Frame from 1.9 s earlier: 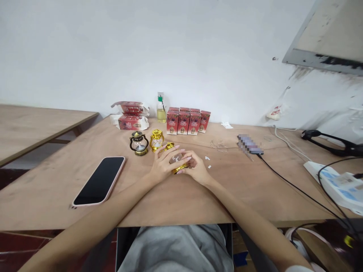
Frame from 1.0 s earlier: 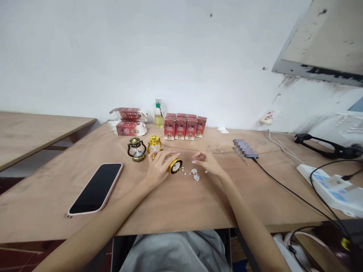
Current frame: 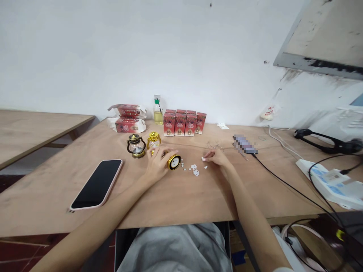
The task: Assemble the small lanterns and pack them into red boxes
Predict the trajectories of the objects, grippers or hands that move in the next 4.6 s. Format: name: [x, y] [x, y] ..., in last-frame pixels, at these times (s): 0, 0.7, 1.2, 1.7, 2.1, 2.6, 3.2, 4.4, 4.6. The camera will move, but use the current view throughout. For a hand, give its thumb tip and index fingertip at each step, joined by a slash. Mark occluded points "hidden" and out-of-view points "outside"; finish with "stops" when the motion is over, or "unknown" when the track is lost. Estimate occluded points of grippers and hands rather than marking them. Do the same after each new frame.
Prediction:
gold mini lantern: [168, 159] [170, 160] [170, 159] [170, 160] [171, 161] [170, 160] [168, 160] [165, 154] [162, 151]
left hand: [170, 158]/[177, 152] [173, 161]/[178, 154] [177, 162]/[177, 153] [178, 162]/[177, 154] [178, 163]/[178, 154] [177, 162]/[178, 154] [174, 158]/[179, 154] [157, 140]/[159, 148] [157, 142]/[165, 148]
right hand: [203, 160]/[206, 158] [200, 150]/[199, 149] [186, 158]/[183, 155] [181, 162]/[181, 165] [180, 162]/[181, 164] [179, 163]/[179, 164] [179, 164]/[182, 164] [188, 167]/[192, 160] [199, 152]/[201, 149]

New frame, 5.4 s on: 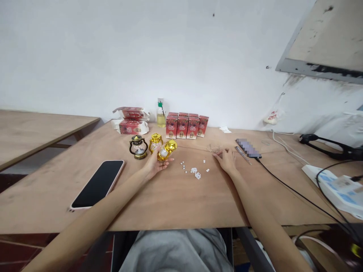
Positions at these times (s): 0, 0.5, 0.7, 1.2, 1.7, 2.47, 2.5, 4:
gold mini lantern: [166, 151] [165, 151] [166, 151] [166, 152] [166, 152] [168, 156] [169, 157] [177, 157]
thin wire lantern handle: [217, 152] [210, 148] [206, 145] [215, 143] [200, 164] [202, 159] [202, 159] hidden
left hand: [159, 147]/[169, 153] [159, 147]/[168, 154] [159, 146]/[168, 154] [160, 146]/[169, 152] [160, 146]/[168, 153] [163, 148]/[167, 152] [164, 148]/[167, 152] [172, 152]/[171, 153]
right hand: [215, 154]/[217, 156] [207, 150]/[209, 152] [200, 153]/[201, 154] [208, 150]/[209, 151] [203, 151]/[205, 158] [195, 165]/[201, 156] [195, 164]/[201, 156] [188, 167]/[193, 149]

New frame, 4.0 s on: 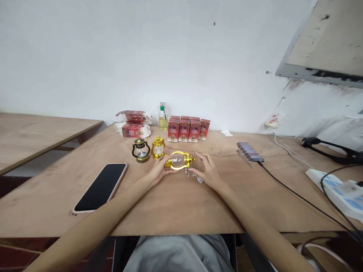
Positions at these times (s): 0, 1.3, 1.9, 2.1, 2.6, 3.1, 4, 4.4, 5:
gold mini lantern: [179, 160] [182, 164] [183, 165] [184, 165] [184, 164] [184, 162] [180, 161] [170, 153] [169, 153]
left hand: [175, 155]/[173, 156] [177, 157]/[174, 158] [177, 162]/[174, 159] [177, 163]/[174, 159] [177, 164]/[173, 159] [182, 165]/[176, 159] [183, 172]/[177, 163] [178, 161]/[170, 153] [175, 159]/[169, 153]
right hand: [191, 170]/[195, 152] [191, 173]/[192, 159] [195, 172]/[193, 161] [195, 172]/[194, 162] [195, 172]/[194, 161] [197, 167]/[197, 157] [189, 177]/[182, 165] [189, 176]/[182, 165] [184, 174]/[181, 162]

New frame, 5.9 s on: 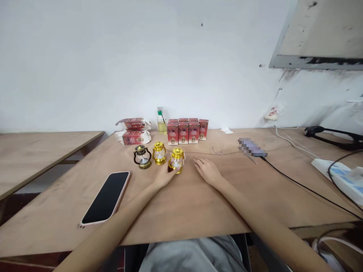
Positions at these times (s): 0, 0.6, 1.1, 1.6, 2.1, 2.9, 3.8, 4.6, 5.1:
gold mini lantern: [177, 160] [185, 164] [187, 156] stops
red lantern box: [134, 138] [134, 138] [134, 138] [138, 138] [135, 139] [133, 142] [164, 164] [165, 173] [166, 172]
left hand: [179, 167]/[177, 162] [182, 178]/[182, 167] [125, 137]/[125, 134] [142, 143]/[139, 133] [140, 148]/[138, 141] [137, 146]/[134, 139] [174, 167]/[184, 156] [183, 181]/[190, 167] [183, 179]/[186, 164]
right hand: [197, 165]/[193, 161] [193, 170]/[190, 163] [193, 176]/[190, 177] [188, 184]/[187, 185] [188, 183]/[183, 176] [188, 183]/[183, 176] [196, 167]/[188, 163] [192, 172]/[196, 179] [188, 178]/[187, 165]

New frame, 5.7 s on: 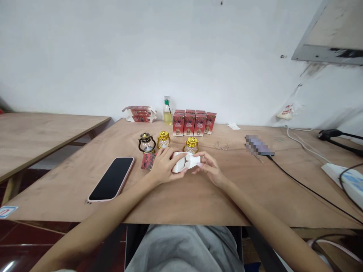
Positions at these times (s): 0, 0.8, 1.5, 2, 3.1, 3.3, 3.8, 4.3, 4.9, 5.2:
gold mini lantern: [192, 147] [192, 147] [192, 147] hidden [197, 144] [197, 144] [201, 130] [192, 134] [192, 141] [190, 149]
red lantern box: [167, 162] [171, 164] [180, 163] [189, 150] [184, 159] [184, 158] [186, 160] stops
left hand: [185, 168]/[187, 154] [188, 173]/[190, 163] [194, 183]/[195, 172] [180, 165]/[173, 145] [189, 169]/[174, 145] [189, 169]/[175, 144] [189, 170]/[177, 143] [190, 171]/[178, 143] [190, 172]/[180, 144] [189, 173]/[172, 143]
right hand: [199, 164]/[196, 158] [191, 169]/[194, 160] [195, 178]/[189, 152] [193, 173]/[193, 159] [190, 151]/[196, 134] [194, 151]/[198, 137] [217, 117]/[192, 118] [192, 135]/[195, 130] [188, 152]/[189, 136] [187, 158]/[191, 151]

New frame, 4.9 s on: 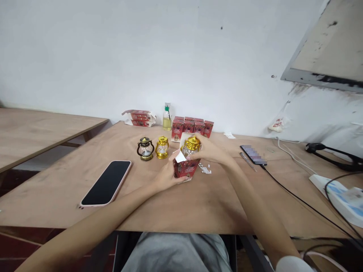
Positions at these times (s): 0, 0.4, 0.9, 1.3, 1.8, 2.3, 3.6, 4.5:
gold mini lantern: [192, 148] [189, 156] [188, 159] hidden hidden hidden hidden hidden
gold mini lantern: [162, 147] [162, 147] [162, 147] [162, 147] [162, 147] [162, 147] [162, 147] [169, 157]
red lantern box: [185, 167] [185, 169] [185, 165] [184, 166] [182, 165] [188, 163] hidden [207, 134]
left hand: [187, 179]/[179, 151] [186, 179]/[171, 149] [186, 177]/[182, 151] [186, 178]/[181, 152] [186, 176]/[171, 147] [186, 183]/[183, 160] [188, 181]/[186, 166] [169, 150]/[176, 153]
right hand: [186, 159]/[188, 142] [186, 164]/[190, 157] [192, 147]/[186, 148] [186, 151]/[191, 133] [185, 152]/[174, 147] [188, 165]/[183, 144] unknown

